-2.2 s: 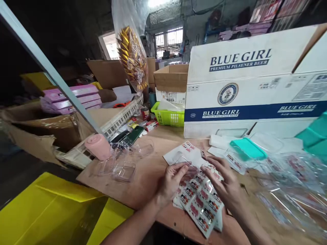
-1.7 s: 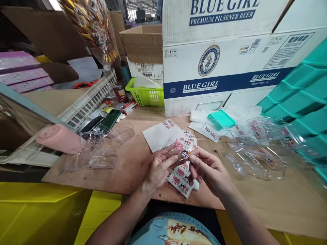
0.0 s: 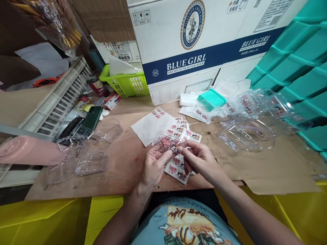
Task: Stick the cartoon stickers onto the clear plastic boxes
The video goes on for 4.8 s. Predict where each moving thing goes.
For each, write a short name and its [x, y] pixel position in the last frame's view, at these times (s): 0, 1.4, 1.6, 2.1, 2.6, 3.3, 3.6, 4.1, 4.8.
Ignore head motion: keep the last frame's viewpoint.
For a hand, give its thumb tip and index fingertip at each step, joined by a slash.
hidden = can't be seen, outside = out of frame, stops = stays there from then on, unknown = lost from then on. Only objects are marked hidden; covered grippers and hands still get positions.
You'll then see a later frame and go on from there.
left hand: [174, 151]/[173, 142] [171, 152]/[173, 143] [160, 142]/[171, 142] [163, 140]/[169, 140] [159, 136]/[170, 136] [162, 139]/[170, 137] stops
right hand: [177, 148]/[179, 155] [177, 145]/[181, 154] [177, 145]/[183, 154] [179, 144]/[184, 153] [178, 143]/[184, 153] [185, 147]/[186, 155] stops

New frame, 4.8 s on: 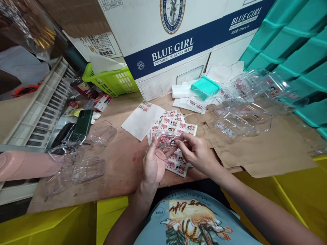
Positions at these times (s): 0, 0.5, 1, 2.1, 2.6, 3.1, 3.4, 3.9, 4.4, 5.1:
clear plastic box: [167, 141] [172, 139] [188, 137] hidden hidden hidden hidden hidden hidden hidden
nearly empty white sticker sheet: [142, 120] [142, 120] [142, 120] [168, 139] [172, 161] [172, 155] [174, 160] [175, 160] [174, 155] [169, 154]
cartoon sticker: [168, 142] [175, 140] [189, 140] hidden hidden hidden hidden hidden hidden hidden
cartoon sticker: hidden hidden hidden [169, 125] hidden hidden hidden hidden [187, 127] [172, 127]
left hand: [157, 136]/[164, 133] [166, 139]/[167, 138] [187, 140]/[187, 137] [166, 140]/[157, 124] [167, 135]/[169, 134] [167, 135]/[166, 132] [169, 136]/[169, 133] [169, 136]/[169, 134] [161, 133]/[158, 125] [162, 133]/[159, 131]
right hand: [177, 142]/[182, 149] [176, 145]/[182, 141] [188, 139]/[190, 125] [172, 117]/[177, 122] [167, 133]/[164, 133] [173, 124]/[174, 125] [173, 125]/[173, 130] [172, 132]/[170, 136] [189, 111]/[188, 115] [172, 124]/[170, 118]

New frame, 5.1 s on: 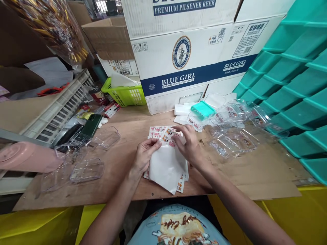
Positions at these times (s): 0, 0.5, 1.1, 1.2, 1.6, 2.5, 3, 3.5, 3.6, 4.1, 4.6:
clear plastic box: [108, 138] [108, 138] [108, 138] [108, 138] [108, 138] [161, 148] [164, 152] stops
nearly empty white sticker sheet: [167, 162] [171, 163] [141, 133] stops
cartoon sticker: [171, 140] [167, 141] [170, 138] [169, 137] [167, 141] [170, 154] [168, 148] [166, 151] stops
left hand: [162, 144]/[159, 142] [165, 146]/[166, 145] [165, 133]/[179, 138] [164, 133]/[173, 132] [164, 143]/[162, 131] [157, 146]/[156, 141] [167, 153]/[168, 147] [168, 153]/[169, 149] stops
right hand: [172, 137]/[171, 131] [167, 141]/[167, 144] [176, 140]/[176, 138] [175, 144]/[173, 144] [175, 143]/[174, 144] [179, 150]/[178, 152] [177, 151]/[177, 153] [176, 154]/[176, 157] [176, 154]/[176, 157] [174, 153]/[176, 157] [172, 152]/[176, 158]

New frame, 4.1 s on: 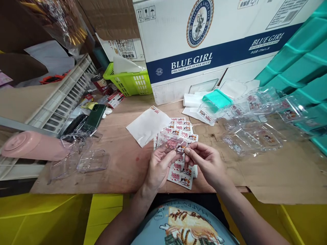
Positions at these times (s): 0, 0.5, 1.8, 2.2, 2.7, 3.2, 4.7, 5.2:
clear plastic box: [173, 148] [172, 145] [277, 100] [278, 94] hidden hidden hidden hidden
clear plastic box: [93, 161] [93, 161] [93, 161] [93, 161] [93, 161] [93, 161] [88, 162] [147, 148]
nearly empty white sticker sheet: [148, 126] [148, 126] [142, 125] [147, 123] [182, 155] [180, 164] [134, 130] [134, 130]
cartoon sticker: [176, 146] [175, 146] [274, 100] [275, 95] hidden hidden hidden hidden
cartoon sticker: [155, 110] [155, 110] [149, 108] [143, 106] [185, 124] [183, 132] [190, 135] [153, 168]
left hand: [177, 151]/[177, 146] [178, 152]/[177, 146] [164, 135]/[159, 124] [156, 135]/[159, 132] [175, 133]/[171, 127] [180, 135]/[179, 134] [104, 165]/[100, 157] [147, 154]/[149, 146]
right hand: [185, 150]/[186, 154] [183, 148]/[186, 155] [254, 110]/[280, 89] [242, 97]/[251, 84] [189, 129]/[192, 135] [184, 132]/[182, 131] [196, 140]/[197, 132] [179, 166]/[173, 156]

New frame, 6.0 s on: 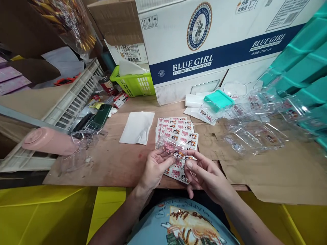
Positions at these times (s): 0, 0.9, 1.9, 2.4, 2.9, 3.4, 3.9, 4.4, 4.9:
clear plastic box: [171, 150] [174, 150] [294, 88] hidden hidden hidden hidden hidden hidden
clear plastic box: [85, 138] [85, 138] [85, 138] [85, 138] [85, 138] [85, 138] [85, 138] [85, 138] [117, 133]
nearly empty white sticker sheet: [137, 127] [137, 127] [136, 125] [200, 107] [203, 105] [204, 104] [208, 102] [204, 106] [204, 106]
teal plastic lid: [219, 100] [219, 100] [219, 100] [219, 95] [224, 91] [232, 82] [229, 88] [226, 95] [226, 95]
cartoon sticker: [175, 152] [175, 151] [291, 89] hidden hidden hidden hidden hidden hidden
left hand: [177, 157]/[177, 148] [169, 147]/[173, 146] [144, 126]/[144, 126] [196, 104]/[197, 106] [204, 112]/[208, 106] [208, 109]/[213, 104] [209, 112]/[206, 111] [136, 121]/[140, 114] [122, 143]/[115, 125]
right hand: [187, 162]/[181, 152] [182, 161]/[179, 149] [251, 94]/[261, 85] [225, 92]/[224, 99] [231, 85]/[227, 87] [235, 85]/[233, 87] [220, 90]/[213, 89] [210, 114]/[205, 114] [155, 145]/[150, 143]

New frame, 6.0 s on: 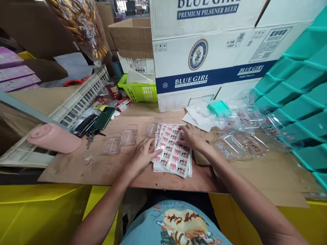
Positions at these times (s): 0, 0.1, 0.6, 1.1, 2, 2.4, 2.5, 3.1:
full cartoon sticker sheet: [171, 150] [171, 149] [179, 147] [178, 152] [183, 149] stops
cartoon sticker: hidden hidden [164, 134] [168, 133] [170, 138] [187, 125] [178, 130] [191, 139]
left hand: [161, 150]/[158, 144] [160, 155]/[156, 152] [164, 146]/[161, 143] [165, 141]/[162, 140] [169, 141]/[169, 139] [170, 143]/[170, 137] [173, 143]/[177, 136] [162, 132]/[179, 142]
right hand: [177, 142]/[179, 131] [178, 140]/[178, 127] [170, 129]/[171, 132] [174, 129]/[177, 131] [171, 137]/[169, 140] [190, 124]/[189, 127] [184, 131]/[182, 131] [186, 138]/[187, 133]

